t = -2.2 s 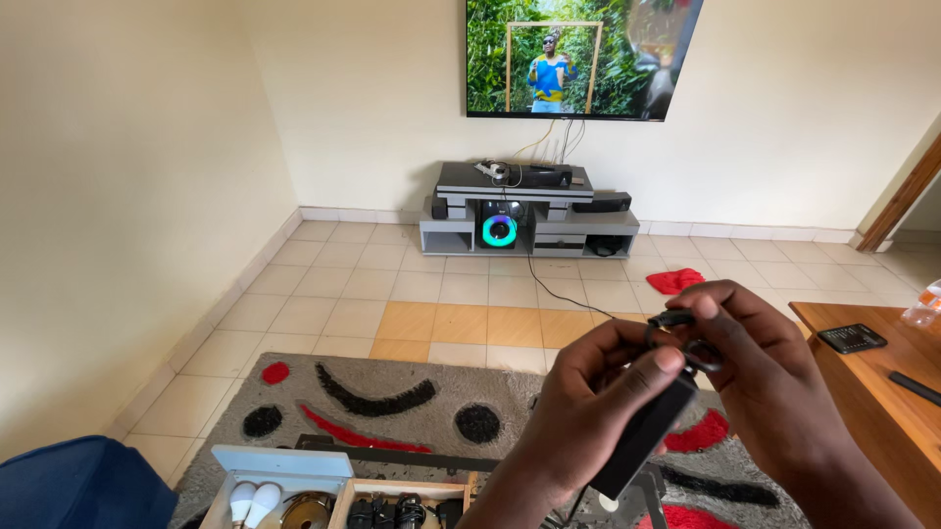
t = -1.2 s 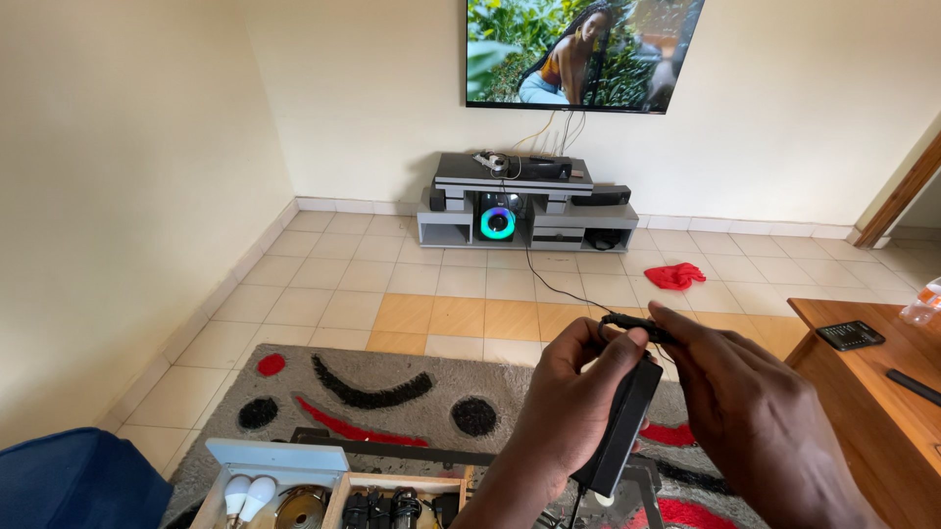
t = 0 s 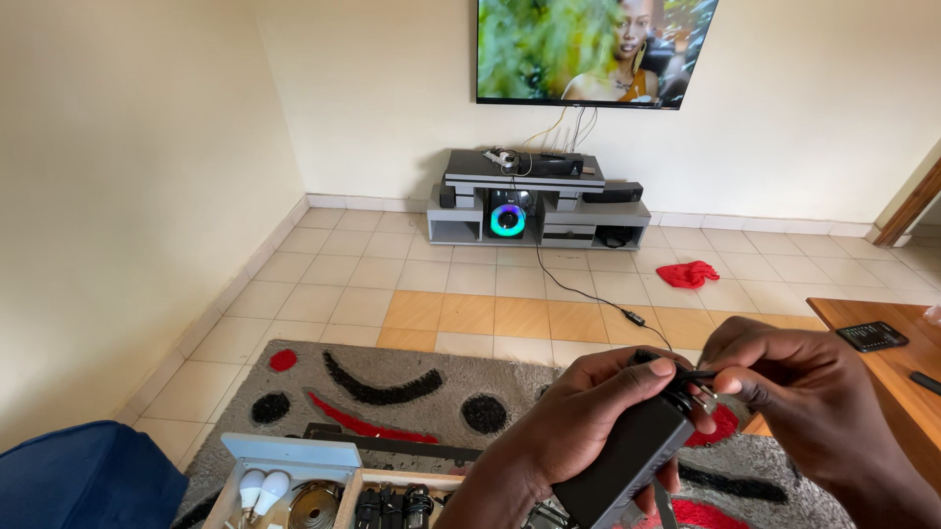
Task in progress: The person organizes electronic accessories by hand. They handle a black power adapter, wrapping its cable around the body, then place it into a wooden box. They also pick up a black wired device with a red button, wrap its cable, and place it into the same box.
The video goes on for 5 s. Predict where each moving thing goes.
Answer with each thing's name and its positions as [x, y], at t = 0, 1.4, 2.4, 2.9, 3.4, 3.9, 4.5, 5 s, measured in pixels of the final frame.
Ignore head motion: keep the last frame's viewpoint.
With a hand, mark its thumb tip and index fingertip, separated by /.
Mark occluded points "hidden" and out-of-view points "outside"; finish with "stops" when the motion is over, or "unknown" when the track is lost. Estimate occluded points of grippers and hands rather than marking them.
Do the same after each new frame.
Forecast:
black power adapter with cable: [625, 456] [617, 405] [625, 435] [630, 440] [635, 453] [607, 433] [675, 425] [627, 311]
left hand: [655, 360]/[683, 397] [602, 303]/[639, 296] [643, 339]/[666, 360] [608, 325]/[655, 364] [712, 410]/[677, 404] [651, 368]/[647, 395] [677, 439]/[665, 344] [642, 316]/[619, 305]
right hand: [715, 378]/[716, 380] [668, 389]/[690, 379] [709, 369]/[708, 332] [690, 397]/[720, 381] [741, 333]/[707, 362] outside [744, 332]/[723, 359] [653, 420]/[664, 393]

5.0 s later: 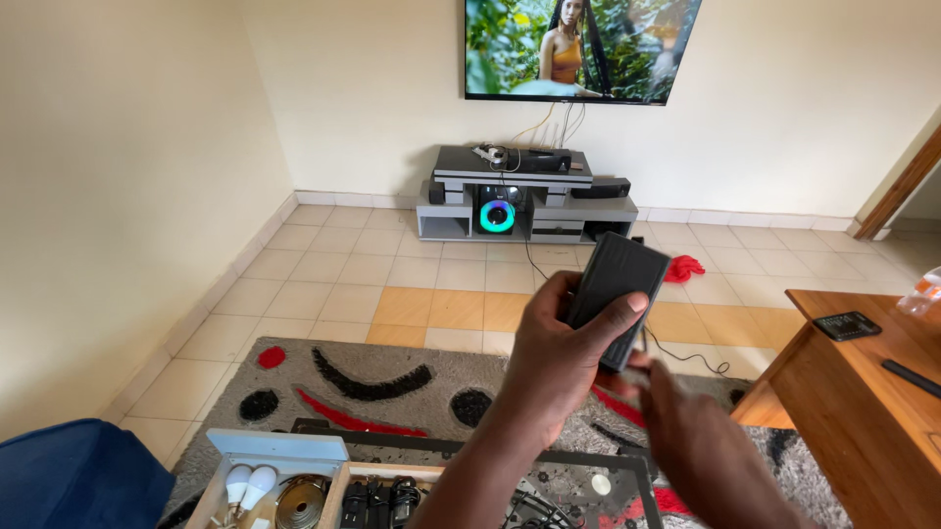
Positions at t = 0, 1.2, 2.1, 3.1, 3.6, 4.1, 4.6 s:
black power adapter with cable: [617, 298] [677, 294] [648, 338] [602, 318] [619, 334] [678, 356] [679, 345]
left hand: [629, 300]/[608, 291] [687, 317]/[666, 295] [669, 343]/[639, 326] [618, 300]/[591, 296] [644, 357]/[613, 313] [672, 353]/[678, 318] [670, 334]/[678, 319]
right hand: [644, 405]/[655, 379] [742, 309]/[697, 301] [687, 347]/[714, 305] [606, 417]/[630, 373] [712, 349]/[711, 346] [739, 267]/[728, 274] [692, 319]/[680, 331]

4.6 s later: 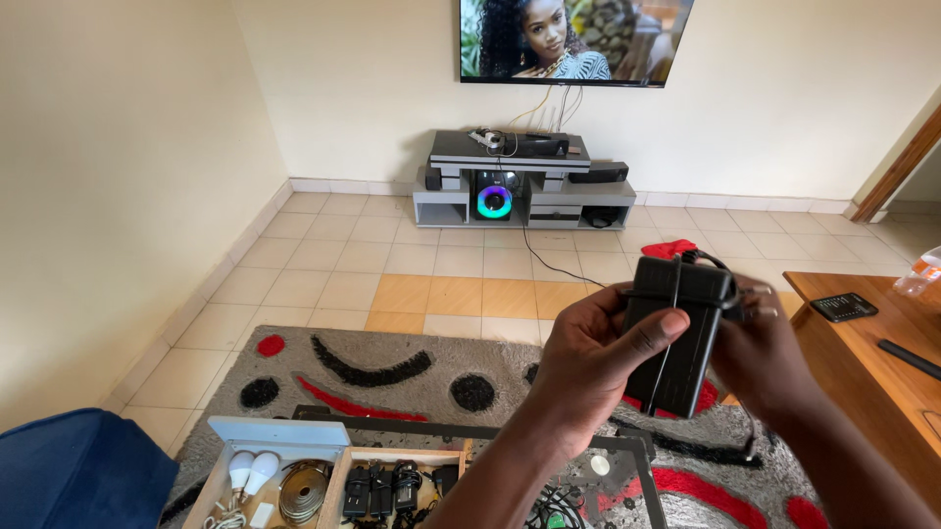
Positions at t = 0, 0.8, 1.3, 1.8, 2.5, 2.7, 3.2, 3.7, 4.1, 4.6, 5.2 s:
black power adapter with cable: [675, 334] [611, 266] [656, 324] [665, 359] [635, 381] [643, 373] [718, 364] [826, 331] [863, 339] [838, 369] [816, 372]
left hand: [668, 324]/[674, 308] [640, 267]/[600, 238] [675, 331]/[665, 279] [657, 323]/[672, 325] [637, 336]/[641, 360] [659, 342]/[653, 358] [743, 344]/[719, 349] [860, 307]/[815, 323] [910, 324]/[843, 328] [885, 354]/[815, 361] [832, 320]/[776, 312]
right hand: [687, 307]/[675, 320] [646, 454]/[635, 414] [706, 337]/[688, 315] [683, 300]/[663, 280] [690, 361]/[661, 332] [709, 355]/[664, 320] [761, 334]/[742, 308] [880, 300]/[863, 270] [915, 313]/[896, 277] [874, 325]/[858, 310] [853, 343]/[846, 313]

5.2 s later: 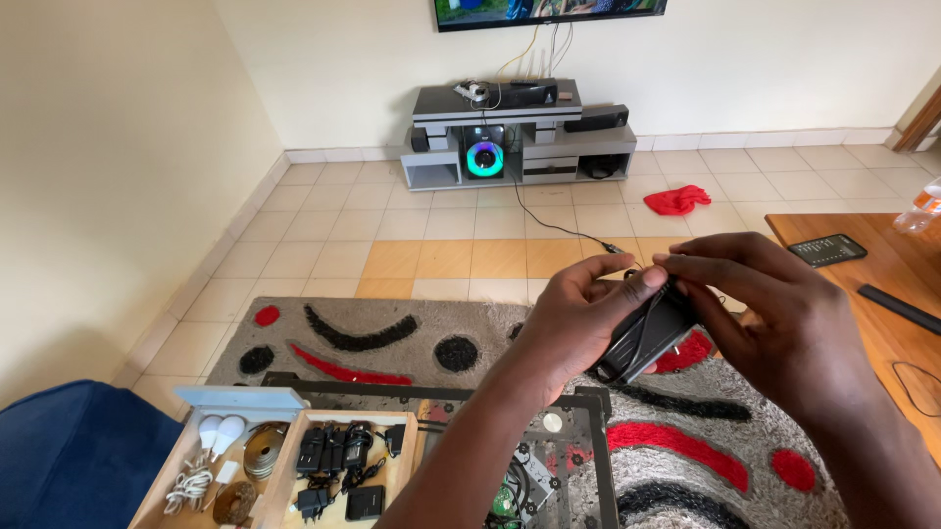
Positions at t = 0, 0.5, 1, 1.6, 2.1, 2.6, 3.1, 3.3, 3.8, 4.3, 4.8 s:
black power adapter with cable: [644, 329] [619, 290] [650, 346] outside outside outside hidden hidden outside outside outside
left hand: [650, 274]/[631, 266] [626, 293]/[604, 251] [661, 306]/[660, 265] outside unknown
right hand: [681, 297]/[671, 265] [751, 335]/[755, 343] [722, 300]/[675, 291] outside outside outside unknown

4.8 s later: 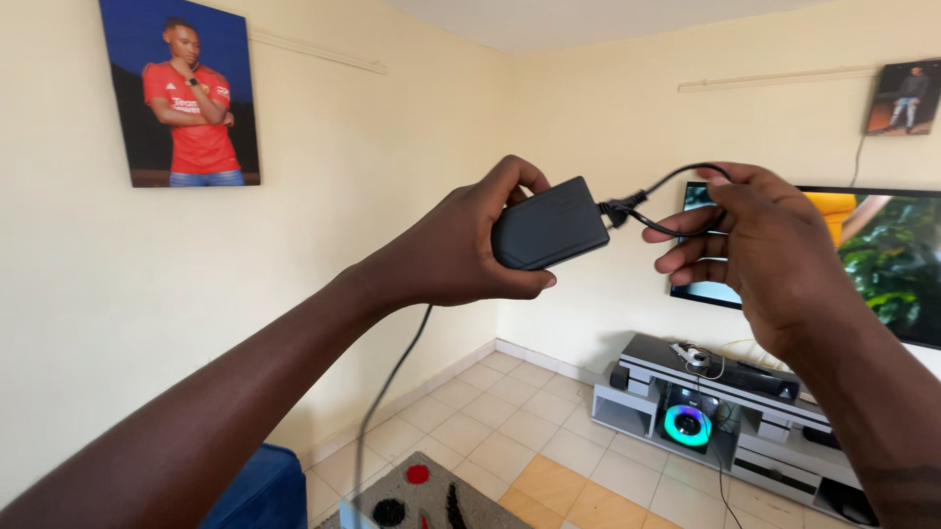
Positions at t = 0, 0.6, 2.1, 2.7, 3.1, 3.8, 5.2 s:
black power adapter with cable: [550, 225] [611, 252] outside outside outside [685, 361] [817, 524]
left hand: [556, 287]/[549, 196] [609, 303]/[608, 226] [799, 333]/[826, 320] [744, 524]/[730, 517] outside [684, 355]/[699, 366] outside/[792, 488]
right hand: [726, 181]/[697, 184] [717, 281]/[718, 292] [793, 402]/[735, 399] outside/[871, 307] outside outside [828, 528]/[816, 528]

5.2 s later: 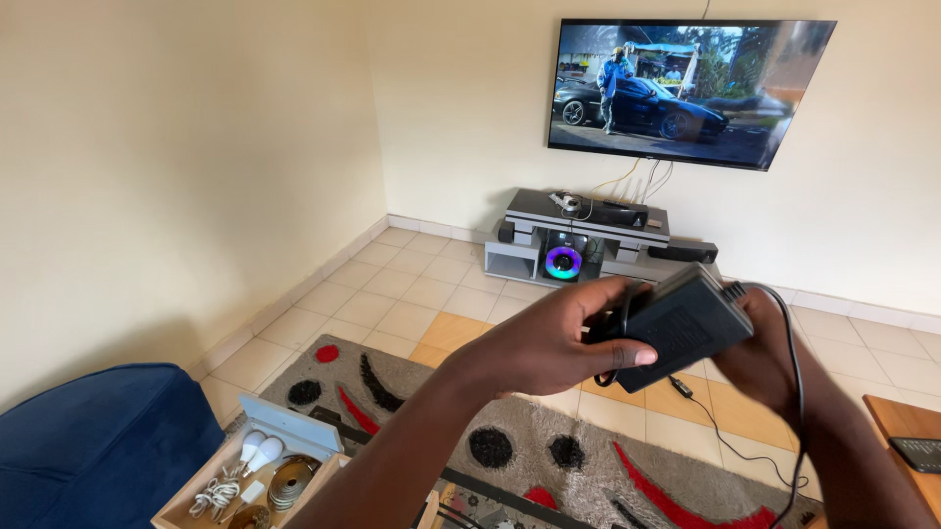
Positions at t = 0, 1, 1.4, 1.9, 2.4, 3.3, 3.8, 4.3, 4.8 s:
black power adapter with cable: [673, 326] [638, 298] [651, 315] [678, 336] [624, 349] [623, 445] [631, 429] [619, 392] [586, 338]
left hand: [653, 356]/[656, 301] [653, 347]/[605, 295] [660, 342]/[630, 297] [654, 372]/[639, 312] [597, 293]/[622, 311] [671, 487]/[633, 414] [671, 442]/[632, 396] [638, 353]/[622, 355] [585, 287]/[593, 307]
right hand: [679, 328]/[670, 330] [681, 345]/[661, 342] [696, 347]/[684, 317] [708, 344]/[695, 329] [720, 336]/[729, 331] [663, 421]/[667, 418] [649, 371]/[658, 375] [645, 358]/[637, 334] [605, 327]/[619, 288]

